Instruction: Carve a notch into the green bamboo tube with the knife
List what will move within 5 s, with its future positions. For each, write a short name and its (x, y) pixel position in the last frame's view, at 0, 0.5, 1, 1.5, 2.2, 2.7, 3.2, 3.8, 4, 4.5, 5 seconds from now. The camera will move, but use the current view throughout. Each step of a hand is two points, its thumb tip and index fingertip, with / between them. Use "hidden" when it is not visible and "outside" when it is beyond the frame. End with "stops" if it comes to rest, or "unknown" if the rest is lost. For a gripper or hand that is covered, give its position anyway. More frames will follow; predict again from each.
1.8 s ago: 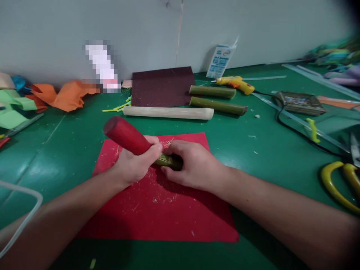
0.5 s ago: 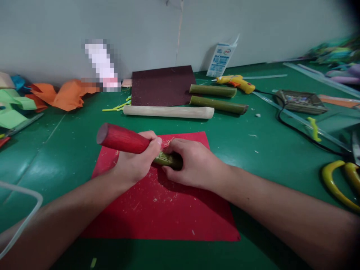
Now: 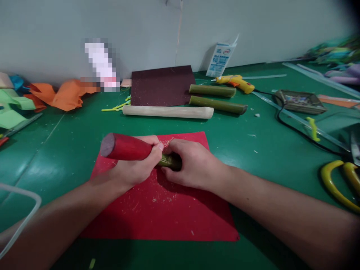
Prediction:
red-handled carving knife: (130, 149) (127, 145) (121, 146) (131, 150) (128, 142) (133, 148) (129, 143) (131, 148) (126, 146) (131, 145) (121, 141)
left hand: (161, 145)/(155, 160) (156, 142)/(153, 157) (157, 143)/(151, 159) (161, 147)/(152, 163) (160, 145)/(151, 161) (159, 143)/(156, 157) (158, 140)/(156, 154) (160, 144)/(154, 159) (157, 144)/(150, 160) (159, 141)/(155, 155) (154, 144)/(147, 160)

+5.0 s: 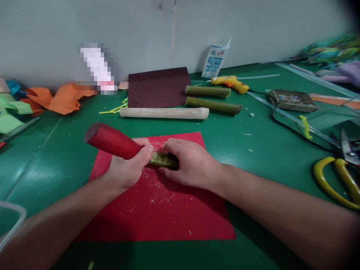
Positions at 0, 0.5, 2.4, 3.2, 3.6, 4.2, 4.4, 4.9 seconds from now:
red-handled carving knife: (118, 143) (131, 149) (95, 152) (112, 166) (116, 168) (108, 170) (109, 175) (120, 169)
carved green bamboo tube: (160, 160) (162, 161) (157, 164) (160, 172) (160, 173) (158, 174) (158, 175) (161, 173)
left hand: (151, 145)/(145, 161) (158, 143)/(154, 156) (146, 141)/(150, 149) (153, 163)/(154, 169) (154, 163)/(157, 168) (151, 164)/(151, 175) (151, 164)/(153, 173) (156, 164)/(157, 171)
right hand: (164, 169)/(166, 161) (164, 168)/(164, 159) (168, 164)/(161, 157) (168, 174)/(160, 168) (163, 179)/(159, 168) (160, 182)/(160, 171) (161, 181)/(161, 171) (161, 182)/(163, 172)

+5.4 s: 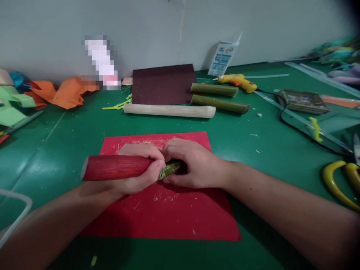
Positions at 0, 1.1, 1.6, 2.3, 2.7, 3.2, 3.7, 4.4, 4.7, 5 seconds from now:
red-handled carving knife: (123, 167) (122, 173) (122, 171) (127, 166) (117, 162) (125, 166) (125, 167) (128, 166) (117, 159) (124, 165)

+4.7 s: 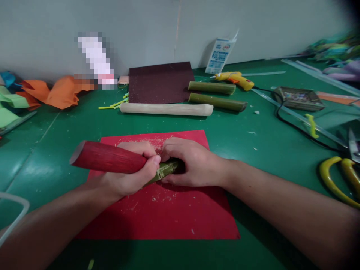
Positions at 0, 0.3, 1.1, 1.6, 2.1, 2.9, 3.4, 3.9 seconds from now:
red-handled carving knife: (114, 160) (120, 166) (119, 175) (124, 178) (121, 176) (123, 176) (116, 174) (124, 174)
carved green bamboo tube: (161, 173) (166, 171) (171, 170) (171, 169) (172, 169) (173, 168) (167, 172) (173, 168)
left hand: (158, 158)/(156, 170) (164, 162)/(164, 169) (166, 168)/(165, 175) (165, 166)/(164, 177) (165, 166)/(166, 176) (166, 164)/(165, 175) (161, 162)/(163, 173) (167, 165)/(166, 175)

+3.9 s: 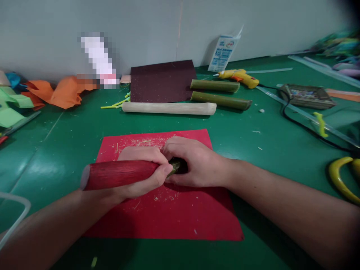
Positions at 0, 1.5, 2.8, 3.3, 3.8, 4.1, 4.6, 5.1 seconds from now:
red-handled carving knife: (125, 173) (122, 165) (105, 148) (106, 144) (115, 133) (120, 127) (139, 126) (156, 128)
carved green bamboo tube: (174, 167) (168, 170) (159, 172) stops
left hand: (168, 164)/(167, 174) (165, 163)/(166, 169) (149, 140)/(145, 140) (142, 143)/(150, 135) unknown
right hand: (167, 177)/(172, 168) (166, 178)/(171, 168) (166, 178)/(166, 168) (166, 178)/(167, 167) (165, 178)/(165, 167) (165, 178)/(166, 167) (165, 177)/(165, 167) (164, 177)/(164, 166)

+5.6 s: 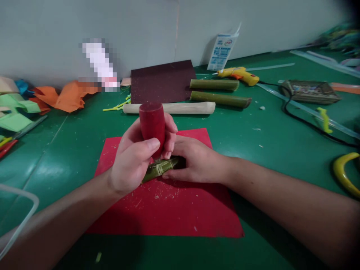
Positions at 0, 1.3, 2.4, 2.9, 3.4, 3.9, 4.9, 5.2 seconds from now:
red-handled carving knife: (153, 132) (145, 131) (147, 132) (146, 132) (141, 137) (142, 134) (126, 134) (118, 130)
left hand: (167, 139)/(179, 131) (161, 137)/(166, 127) (158, 140)/(165, 135) (158, 139)/(164, 138) (157, 145)/(164, 144) (161, 140)/(163, 143) (135, 132)/(149, 139) (112, 120)/(143, 125)

